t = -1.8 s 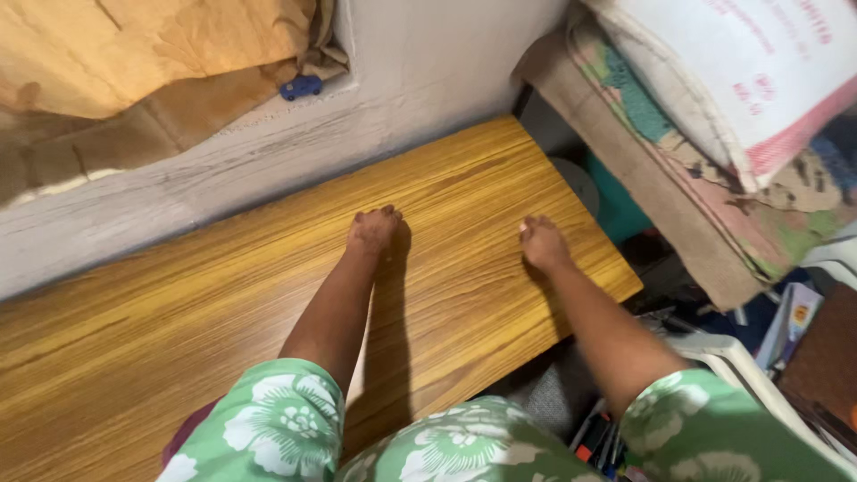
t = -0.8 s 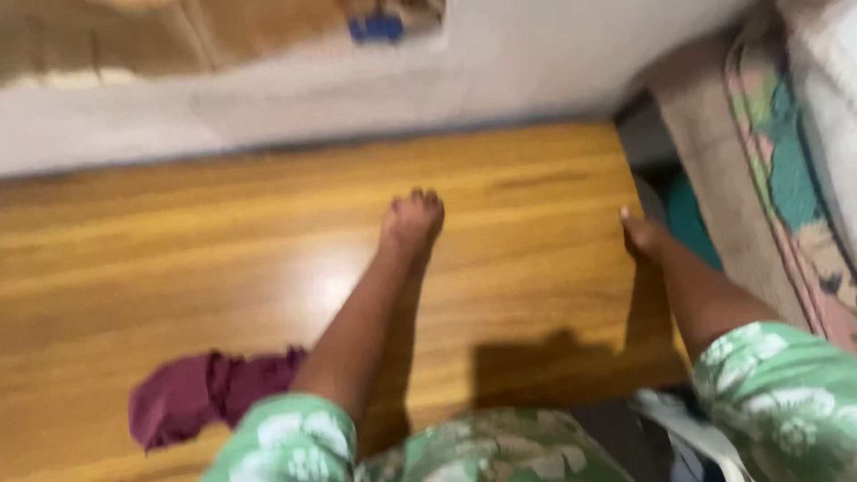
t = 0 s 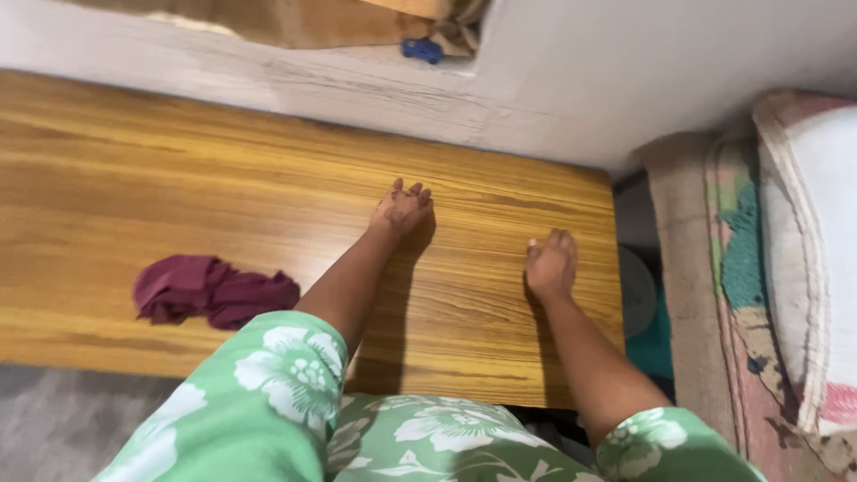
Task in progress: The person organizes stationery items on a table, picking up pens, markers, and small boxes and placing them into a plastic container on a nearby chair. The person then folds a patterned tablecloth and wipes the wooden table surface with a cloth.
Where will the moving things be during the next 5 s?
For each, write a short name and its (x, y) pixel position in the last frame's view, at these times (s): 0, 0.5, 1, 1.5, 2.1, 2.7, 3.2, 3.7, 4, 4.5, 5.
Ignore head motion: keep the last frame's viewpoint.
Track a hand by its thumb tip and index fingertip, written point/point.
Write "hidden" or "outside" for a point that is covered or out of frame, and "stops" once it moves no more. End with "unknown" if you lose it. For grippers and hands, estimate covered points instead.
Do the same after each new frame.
maroon cloth: (212, 292) (212, 292) (212, 292) (212, 292) (212, 292) (229, 252) (241, 234) (249, 231) (397, 380) (463, 220) (426, 279)
wooden table: (248, 234) (248, 234) (248, 234) (259, 200) (286, 221) (296, 220) stops
left hand: (425, 208)/(423, 200) (307, 186)/(314, 179) (74, 196)/(57, 144) (66, 148)/(23, 147) (61, 163)/(21, 150) (278, 211)/(303, 190) (398, 309)/(431, 285) (300, 262)/(287, 210) (433, 372)/(441, 338) (469, 263)/(485, 215) (490, 362)/(545, 366)
right hand: (536, 242)/(560, 231) (372, 205)/(397, 185) (215, 209)/(270, 182) (212, 212)/(292, 186) (222, 222)/(292, 201) (288, 243)/(320, 245) (404, 368)/(433, 378) outside (433, 411)/(448, 416) (482, 377)/(471, 371) (519, 468)/outside

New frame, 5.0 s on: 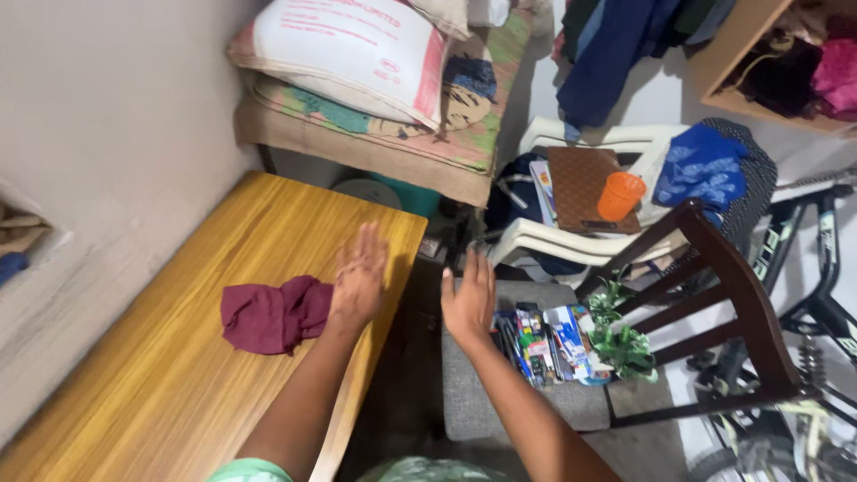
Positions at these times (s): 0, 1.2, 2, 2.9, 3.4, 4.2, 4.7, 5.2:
maroon cloth: (277, 315) (277, 315) (277, 315) (342, 244) (321, 233) stops
left hand: (376, 277)/(386, 236) (451, 280)/(474, 238) (499, 308)/(514, 269) (368, 250)/(357, 227) (444, 273)/(438, 256) (529, 329)/(523, 335) stops
right hand: (447, 272)/(472, 249) (528, 286)/(544, 265) (560, 338)/(577, 321) (524, 321)/(526, 306) (533, 327)/(547, 311) (535, 337)/(575, 324) (539, 340)/(573, 320) (530, 340)/(563, 323)

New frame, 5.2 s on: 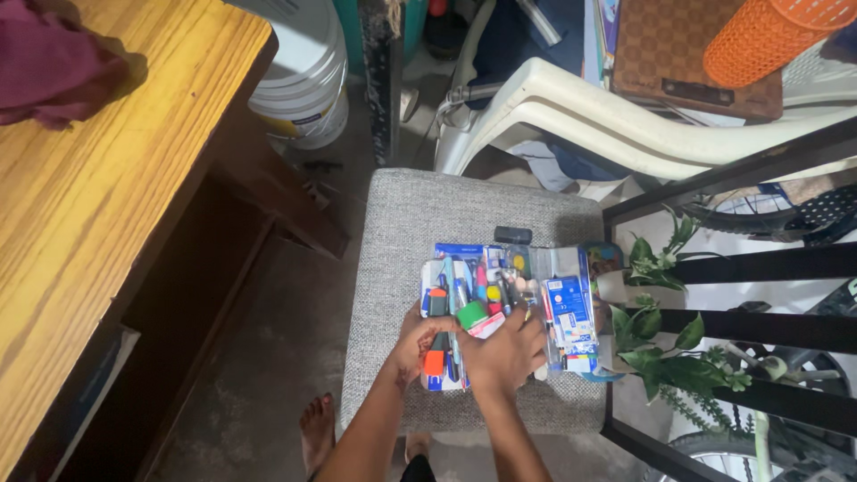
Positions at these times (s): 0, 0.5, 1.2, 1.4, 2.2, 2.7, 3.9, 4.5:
bundle of pens, markers and stationery packs: (465, 315) (447, 319) (446, 303) (442, 305) (414, 310) (396, 302) outside outside
left hand: (454, 324)/(451, 301) (424, 333)/(426, 311) (404, 335)/(423, 320) (417, 323)/(429, 314) (378, 335)/(395, 329) (371, 330)/(376, 308) outside outside
right hand: (456, 329)/(522, 306) (430, 337)/(494, 301) (437, 327)/(483, 293) (435, 330)/(481, 294) (402, 343)/(454, 292) (376, 334)/(426, 280) unknown

